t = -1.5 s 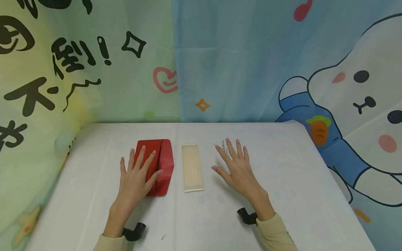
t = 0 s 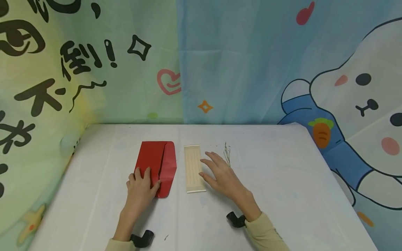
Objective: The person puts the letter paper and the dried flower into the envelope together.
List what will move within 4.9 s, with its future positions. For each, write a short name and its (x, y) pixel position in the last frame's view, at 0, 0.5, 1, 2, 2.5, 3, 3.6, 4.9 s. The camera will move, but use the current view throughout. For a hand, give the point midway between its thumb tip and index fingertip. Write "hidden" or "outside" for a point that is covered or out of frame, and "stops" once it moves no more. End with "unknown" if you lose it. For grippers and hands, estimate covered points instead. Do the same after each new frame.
left hand: (164, 174) (164, 174) (164, 173) (167, 170) (168, 173) (171, 179) stops
right hand: (209, 166) (194, 169) (182, 172) (174, 174) (175, 174) (174, 174) (174, 175) (181, 174)

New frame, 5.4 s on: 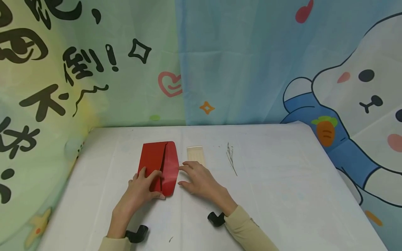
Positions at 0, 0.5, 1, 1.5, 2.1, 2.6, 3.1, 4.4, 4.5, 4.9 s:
folded cream letter paper: (196, 158) (196, 158) (196, 158) (195, 169) (197, 168) (197, 167) (198, 165) (190, 163) (189, 163) (185, 164)
right hand: (188, 173) (194, 171) (203, 166) (205, 170) (206, 171) (209, 163) (213, 160) (206, 161) (205, 161) (203, 161)

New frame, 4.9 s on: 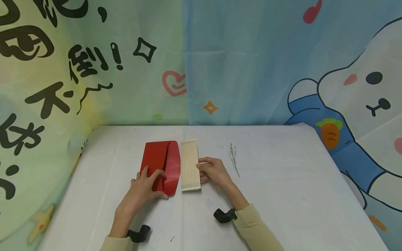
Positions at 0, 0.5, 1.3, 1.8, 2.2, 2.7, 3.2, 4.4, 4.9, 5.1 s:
folded cream letter paper: (190, 165) (185, 164) (178, 164) (174, 166) (171, 167) (169, 166) (169, 166) (165, 166) stops
right hand: (205, 162) (201, 161) (193, 162) (189, 164) (185, 166) (183, 166) (181, 166) (175, 166) stops

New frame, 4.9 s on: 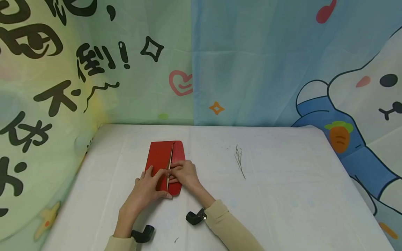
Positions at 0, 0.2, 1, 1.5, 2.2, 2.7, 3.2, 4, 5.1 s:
right hand: (179, 167) (179, 166) (180, 167) (183, 166) (205, 155) (230, 149) (241, 151) (247, 156) (249, 157)

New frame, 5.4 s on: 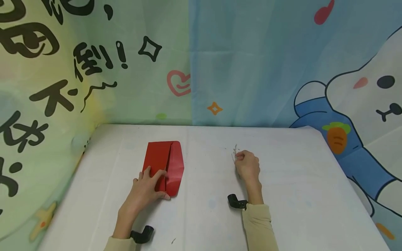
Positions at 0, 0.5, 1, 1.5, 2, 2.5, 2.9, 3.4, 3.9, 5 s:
dried flower sprig: (236, 157) (235, 159) (226, 162) (216, 164) (206, 164) (195, 165) (188, 166) (179, 167) (173, 167) (169, 165)
right hand: (245, 157) (244, 156) (234, 156) (224, 156) (215, 157) (204, 158) (198, 160) (191, 160) (185, 161) (183, 161)

